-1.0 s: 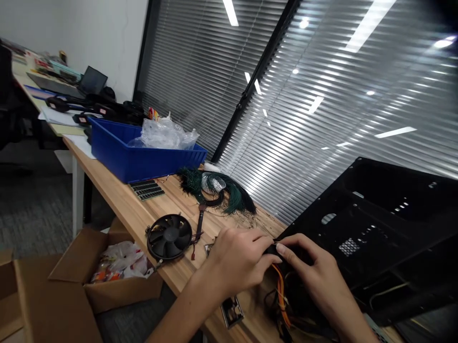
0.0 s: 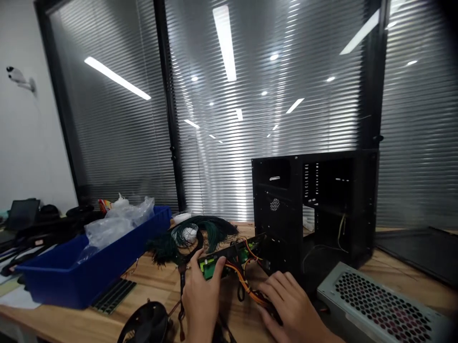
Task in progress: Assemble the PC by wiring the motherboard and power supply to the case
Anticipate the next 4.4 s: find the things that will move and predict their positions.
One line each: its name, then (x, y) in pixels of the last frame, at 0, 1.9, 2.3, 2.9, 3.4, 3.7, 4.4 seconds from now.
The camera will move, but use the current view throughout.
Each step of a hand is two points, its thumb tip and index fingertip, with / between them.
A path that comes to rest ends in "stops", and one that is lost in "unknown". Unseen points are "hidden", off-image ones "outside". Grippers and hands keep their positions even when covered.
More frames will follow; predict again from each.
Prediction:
black and green motherboard: (233, 262) (234, 290) (233, 295) (234, 297) (232, 295) (234, 297) (235, 300)
small black dusting brush: (182, 281) (182, 281) (182, 281) (182, 281) (182, 281) (191, 277) (202, 283)
left hand: (218, 255)/(202, 251) (209, 274)/(208, 285) (212, 280)/(206, 298) (194, 290)/(193, 311) (190, 285)/(181, 299) (194, 283)/(184, 295) (197, 265)/(190, 267)
right hand: (266, 302)/(258, 292) (266, 286)/(257, 278) (266, 287)/(260, 279) (265, 288)/(262, 281) stops

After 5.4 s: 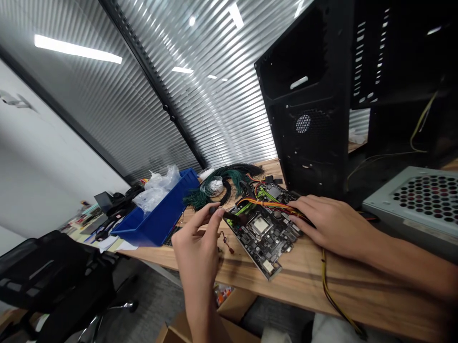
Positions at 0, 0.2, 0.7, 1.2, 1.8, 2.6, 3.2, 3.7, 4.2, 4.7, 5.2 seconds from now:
small black dusting brush: (228, 215) (235, 212) (203, 222) (208, 225) (218, 217) (220, 224) stops
CPU cooler with black fan: (193, 259) (193, 259) (193, 259) (193, 259) (193, 259) (193, 259) (216, 270) (226, 254) (220, 253) (204, 254) (186, 250)
left hand: (220, 209)/(219, 205) (232, 211)/(234, 210) (184, 217)/(173, 211) (207, 216)/(205, 217) (220, 224)/(220, 219) (222, 231)/(220, 243) (218, 221)/(218, 234) (218, 207)/(220, 218) (195, 206)/(197, 215) (181, 214)/(180, 216) (211, 228)/(217, 236)
right hand: (294, 217)/(291, 212) (293, 216)/(291, 212) (292, 223)/(284, 212) (294, 263)/(318, 267) (302, 200)/(287, 200) (296, 216)/(292, 223) (295, 247)/(296, 246) unknown

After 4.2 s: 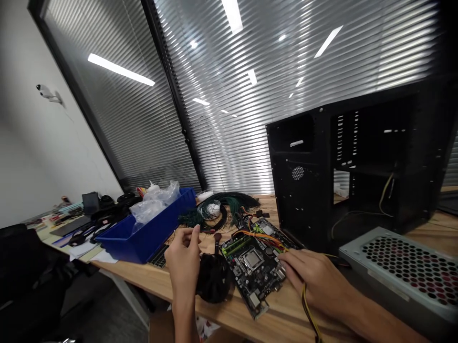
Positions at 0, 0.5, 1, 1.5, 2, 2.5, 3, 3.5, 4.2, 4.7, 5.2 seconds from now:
small black dusting brush: (217, 244) (217, 244) (217, 244) (215, 242) (221, 243) (223, 233) (230, 240) (251, 259) (254, 264) (241, 245) (252, 245)
CPU cooler with black fan: (213, 278) (195, 277) (182, 269) stops
left hand: (199, 226)/(197, 235) (181, 231)/(179, 233) (208, 250)/(211, 260) (226, 255)/(221, 256) (219, 245)/(217, 253) (222, 245)/(219, 248) (227, 235)/(222, 236) (256, 264)/(258, 267) (257, 268)/(257, 275) (240, 250)/(239, 259) (251, 245)/(253, 253)
right hand: (285, 267)/(281, 271) (288, 267)/(282, 269) (287, 266)/(277, 265) (284, 271)/(280, 269) (284, 271)/(280, 272) (287, 272)/(280, 276) (288, 271)/(283, 278) (287, 273)/(283, 278) (286, 274)/(283, 276) (287, 274)/(285, 279) (286, 275)/(285, 280)

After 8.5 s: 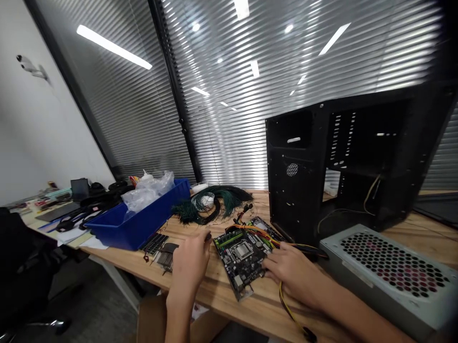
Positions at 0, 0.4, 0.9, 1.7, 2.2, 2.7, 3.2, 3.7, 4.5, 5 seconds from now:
black and green motherboard: (245, 253) (245, 253) (248, 251) (239, 237) (242, 237) (242, 236) (242, 232) stops
gray power supply with cables: (386, 274) (386, 274) (386, 274) (386, 274) (386, 274) (386, 274) (386, 274) (386, 274) (383, 268) (368, 264)
small black dusting brush: (209, 238) (204, 232) stops
left hand: (207, 240)/(209, 237) (217, 239)/(216, 238) (225, 234)/(222, 231) (214, 233)/(221, 214) (229, 231)/(224, 214) (231, 227)/(224, 215) (233, 227)/(224, 217) (236, 226)/(223, 214) (233, 226)/(219, 212) unknown
right hand: (271, 270)/(272, 276) (265, 272)/(270, 275) (283, 233)/(280, 241) (272, 247)/(269, 240) (271, 248)/(268, 245) (271, 248)/(267, 243) (270, 248)/(268, 244) (270, 249)/(269, 246) (378, 271)/(370, 239) (387, 326)/(380, 244)

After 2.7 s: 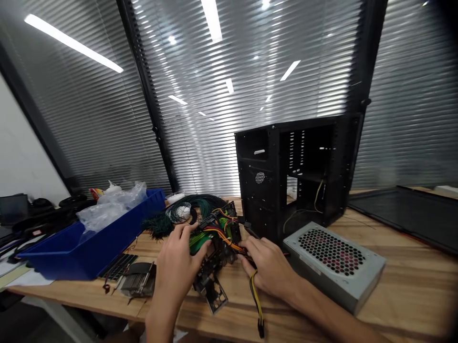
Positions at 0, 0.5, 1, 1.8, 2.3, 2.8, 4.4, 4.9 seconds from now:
gray power supply with cables: (333, 262) (333, 262) (333, 262) (329, 259) (320, 257) (348, 250) (321, 261) (332, 262)
right hand: (243, 254)/(240, 250) (242, 255)/(241, 251) (242, 255)/(241, 253) (323, 262)/(317, 236) (335, 309)/(327, 239) (356, 255)/(355, 236) outside (375, 296)/(376, 244)

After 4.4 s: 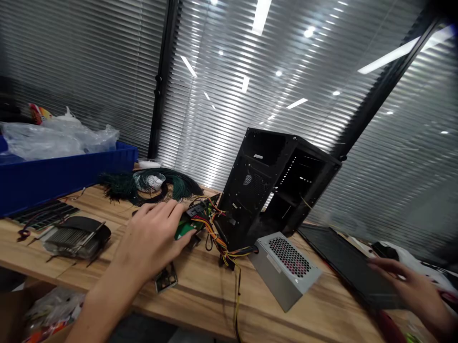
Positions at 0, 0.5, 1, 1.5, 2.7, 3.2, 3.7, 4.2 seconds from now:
black and green motherboard: (190, 227) (191, 225) (190, 224) (196, 230) (198, 235) (191, 231) (195, 231) (199, 233)
gray power supply with cables: (286, 267) (290, 269) (288, 266) (292, 242) (266, 210) (268, 207) stops
left hand: (189, 226)/(186, 212) (190, 224)/(185, 210) (189, 224)/(186, 211) (195, 230)/(197, 215) (196, 233)/(197, 212) (191, 229)/(191, 209) stops
right hand: (372, 264)/(368, 263) (297, 302)/(311, 264) (292, 286)/(314, 264) (297, 236)/(302, 216) (264, 195)/(270, 195) (290, 217)/(289, 210) (349, 236)/(337, 231) (299, 253)/(283, 224)

